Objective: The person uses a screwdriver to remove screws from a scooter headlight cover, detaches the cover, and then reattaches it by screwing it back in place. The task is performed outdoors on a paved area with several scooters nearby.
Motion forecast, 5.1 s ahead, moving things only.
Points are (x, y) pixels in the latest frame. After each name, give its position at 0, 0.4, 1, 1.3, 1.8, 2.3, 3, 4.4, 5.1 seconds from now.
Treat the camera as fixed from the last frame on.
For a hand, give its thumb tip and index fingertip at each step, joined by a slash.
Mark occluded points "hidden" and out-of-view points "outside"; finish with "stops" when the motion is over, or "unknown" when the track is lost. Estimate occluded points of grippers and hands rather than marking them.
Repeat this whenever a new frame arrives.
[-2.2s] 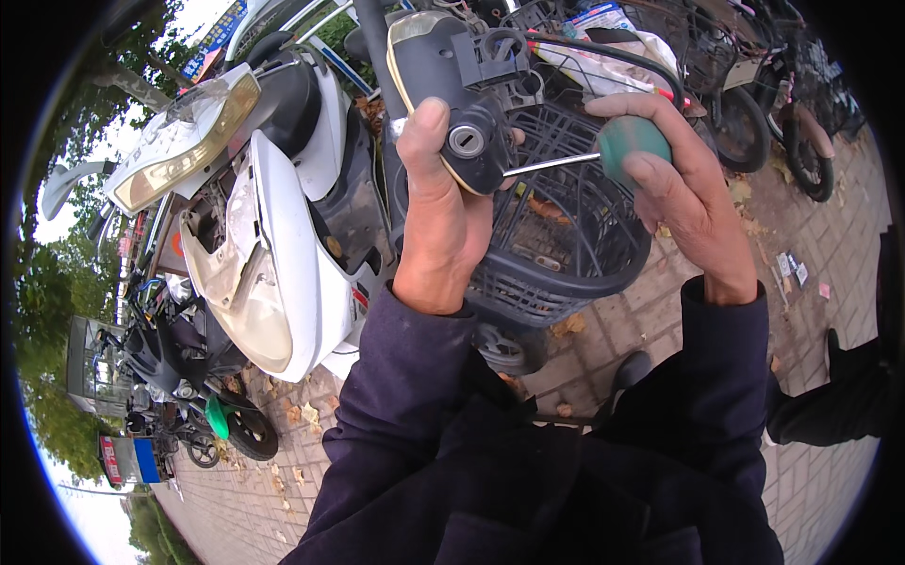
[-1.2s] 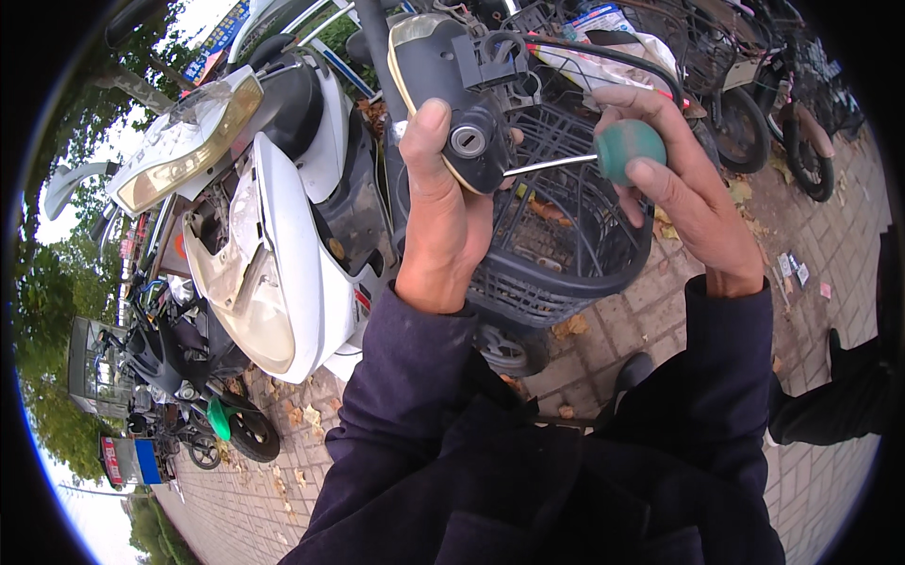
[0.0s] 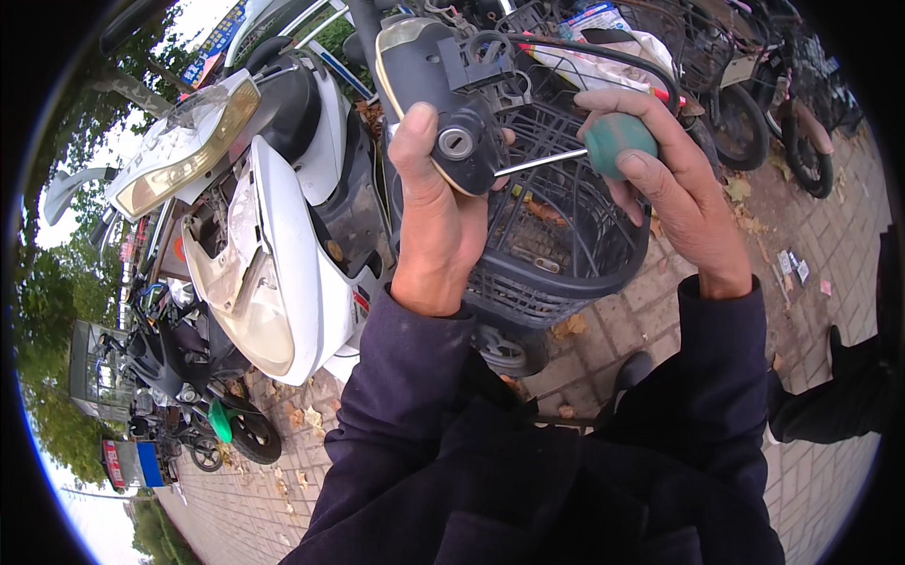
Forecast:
left hand: (397, 106)/(466, 92) (394, 110)/(450, 81) (388, 109)/(458, 88) (395, 108)/(462, 89) (387, 109)/(463, 93) (390, 108)/(465, 91) (386, 108)/(465, 89) (418, 113)/(453, 80) (421, 113)/(446, 74)
right hand: (627, 148)/(583, 109) (628, 122)/(583, 112) (632, 134)/(585, 116) (615, 136)/(578, 119) (609, 150)/(581, 103) (626, 149)/(581, 106) (612, 155)/(578, 105) (625, 146)/(577, 101) (626, 123)/(582, 111)

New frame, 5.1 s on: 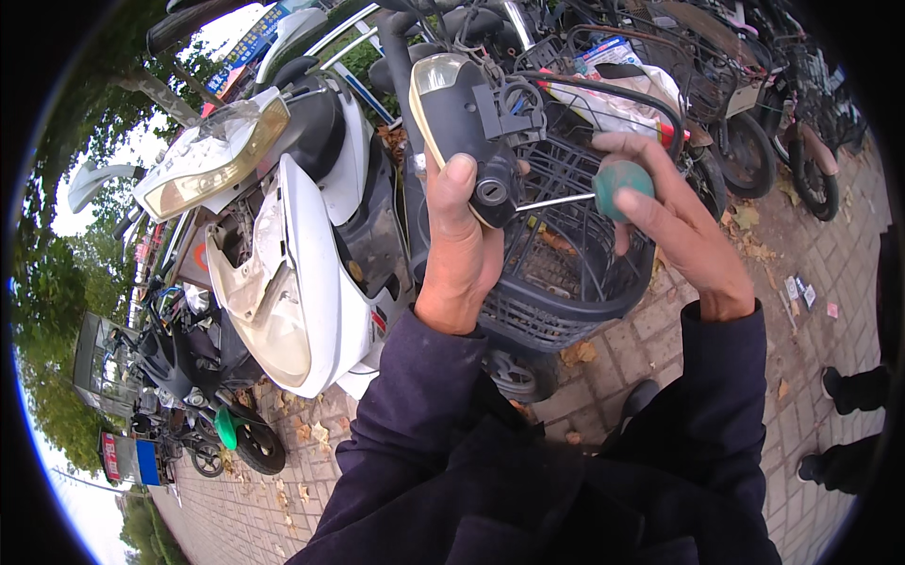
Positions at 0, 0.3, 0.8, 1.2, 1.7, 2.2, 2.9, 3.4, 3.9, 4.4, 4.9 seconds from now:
black scooter headlight unit with key lock: (468, 133) (467, 133) (458, 131) (463, 132) (460, 133) (460, 129) (464, 149) (478, 165) (480, 144) (484, 139) (550, 140)
green-handled screwdriver: (598, 195) (599, 193) (596, 191) (591, 199) (594, 192) (595, 192) (596, 202) (534, 199) (604, 168) (744, 252) outside
left hand: (452, 152)/(472, 113) (433, 153)/(481, 124) (425, 147)/(480, 126) (438, 153)/(470, 114) (427, 150)/(476, 124) (431, 149)/(474, 120) (428, 147)/(449, 101) (439, 137)/(477, 104) (454, 141)/(496, 128) (410, 132)/(499, 110) (475, 156)/(514, 152)
right hand: (630, 163)/(593, 151) (614, 177)/(592, 159) (626, 180)/(589, 149) (607, 167)/(583, 167) (608, 198)/(589, 167) (616, 188)/(591, 165) (606, 144)/(599, 206) (631, 141)/(617, 192) (607, 123)/(610, 164) (770, 226)/(759, 215) (719, 542)/(836, 443)

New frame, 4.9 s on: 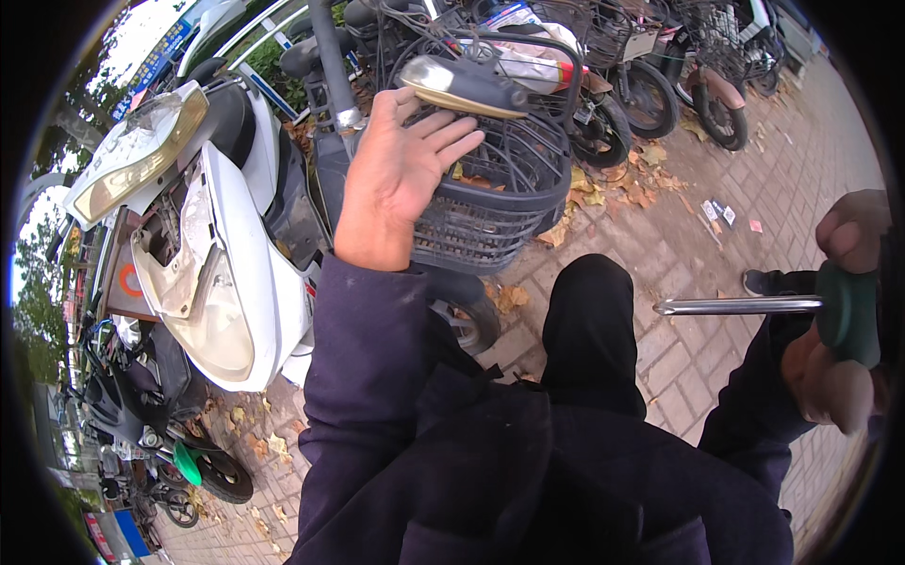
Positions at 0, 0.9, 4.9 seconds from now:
green-handled screwdriver: (809, 305) hidden (764, 335)
left hand: (407, 83)/(434, 90) (194, 397)/(161, 91) (505, 157)/(505, 135)
right hand: (735, 287)/(769, 153) (661, 258)/(676, 169) (770, 311)/(767, 301)

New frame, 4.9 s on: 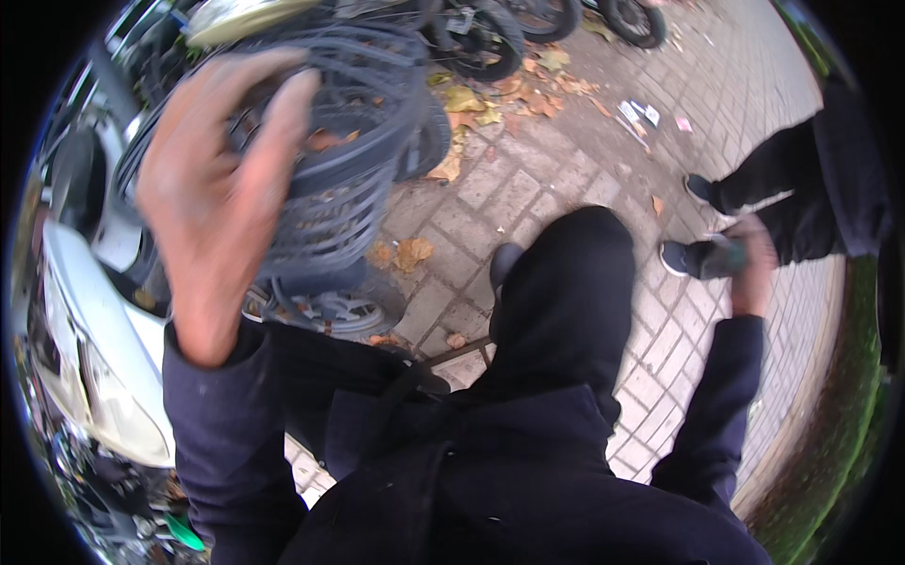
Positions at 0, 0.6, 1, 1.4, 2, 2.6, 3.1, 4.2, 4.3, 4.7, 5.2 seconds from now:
black scooter headlight unit with key lock: (262, 14) (262, 14) (262, 14) (262, 14) (262, 14) (262, 14) (276, 6) (142, 70) (146, 67) (147, 74) (147, 76)
green-handled screwdriver: (728, 257) (602, 143) (568, 197) (554, 198) (529, 180) (521, 56) (488, 75) (299, 157) (295, 153) (307, 139) (174, 15)
small metal screw: hidden hidden (529, 155) (508, 156) (485, 150) outside (435, 28) (219, 108) (216, 109) (216, 113) hidden
right hand: (733, 229)/(727, 218) (600, 93)/(592, 84) (540, 156)/(533, 147) (521, 159)/(511, 145) (499, 158)/(496, 150) outside (448, 23)/(446, 26) (233, 95)/(237, 100) (229, 98)/(234, 104) (239, 108)/(241, 101) unknown

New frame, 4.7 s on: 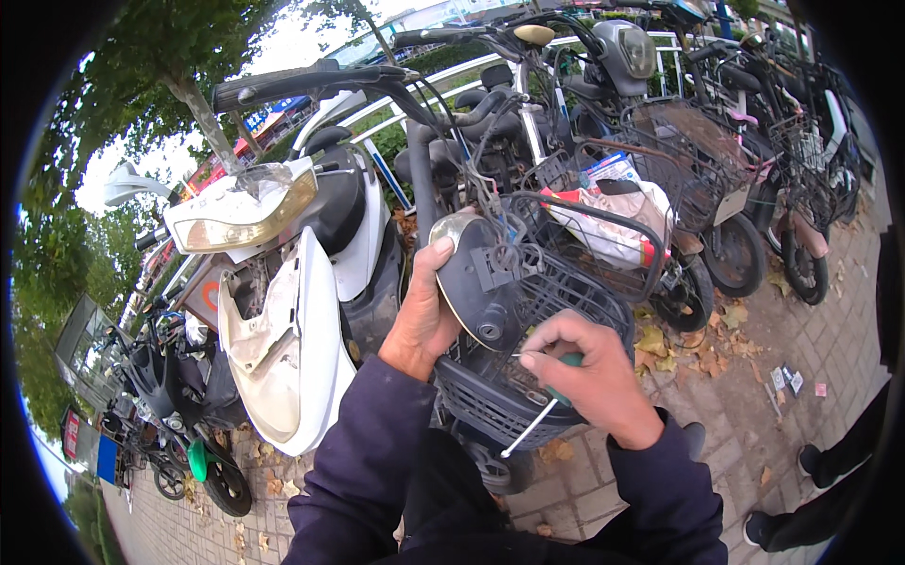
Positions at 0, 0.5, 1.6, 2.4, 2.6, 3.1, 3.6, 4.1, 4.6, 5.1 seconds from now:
black scooter headlight unit with key lock: (478, 280) (485, 285) (508, 277) (511, 276) (501, 276) (472, 281) (477, 282) (482, 284) stops
green-handled screwdriver: (553, 401) (528, 315) hidden (519, 313) (506, 315) (438, 228) (452, 226) (447, 237) (458, 232) (460, 233)
small metal screw: (516, 355) (479, 256) (465, 265) hidden hidden hidden hidden hidden hidden hidden
left hand: (438, 232)/(474, 212) (432, 236)/(480, 221) (444, 239)/(494, 226) (448, 243)/(483, 219) (437, 239)/(482, 219) (404, 245)/(459, 216) (408, 246)/(461, 217) (417, 247)/(461, 216) (420, 247)/(471, 222) (424, 248)/(464, 217)
right hand: (529, 364)/(531, 356) (500, 257)/(505, 246) (474, 266)/(483, 251) (487, 272)/(485, 256) (472, 244)/(486, 233) (396, 200)/(416, 183) (408, 196)/(434, 183) (394, 181)/(457, 161) (438, 236)/(467, 186) (444, 220)/(453, 173)

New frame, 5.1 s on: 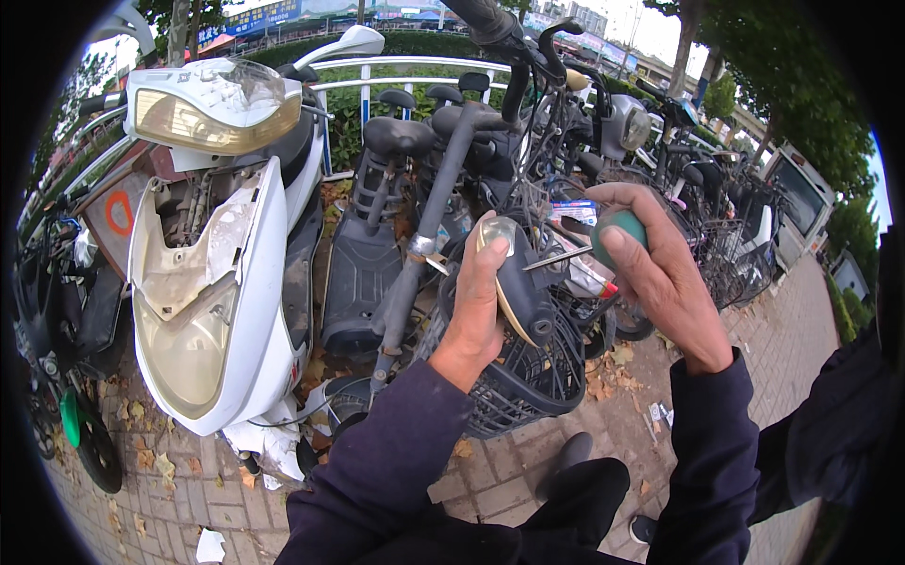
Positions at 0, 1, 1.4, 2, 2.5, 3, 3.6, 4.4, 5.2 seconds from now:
black scooter headlight unit with key lock: (518, 281) (519, 282) (520, 282) (520, 282) (520, 280) (518, 280) (517, 277) (499, 274) (498, 275)
green-handled screwdriver: (595, 246) (601, 248) (603, 253) (605, 259) (612, 260) (613, 263) (615, 271) (593, 257) (590, 260)
left hand: (494, 234)/(507, 216) (502, 238)/(501, 213) (504, 238)/(503, 213) (501, 236)/(506, 216) (509, 244)/(496, 210) (515, 249)/(493, 210) (513, 243)/(498, 204) (478, 212)/(510, 210) (481, 215)/(505, 207)
right hand: (604, 235)/(594, 196) (616, 263)/(597, 207) (615, 246)/(599, 225) (613, 274)/(604, 219) (621, 264)/(612, 230) (624, 255)/(612, 229) (617, 278)/(615, 240) (590, 285)/(595, 233) (591, 295)/(588, 238)

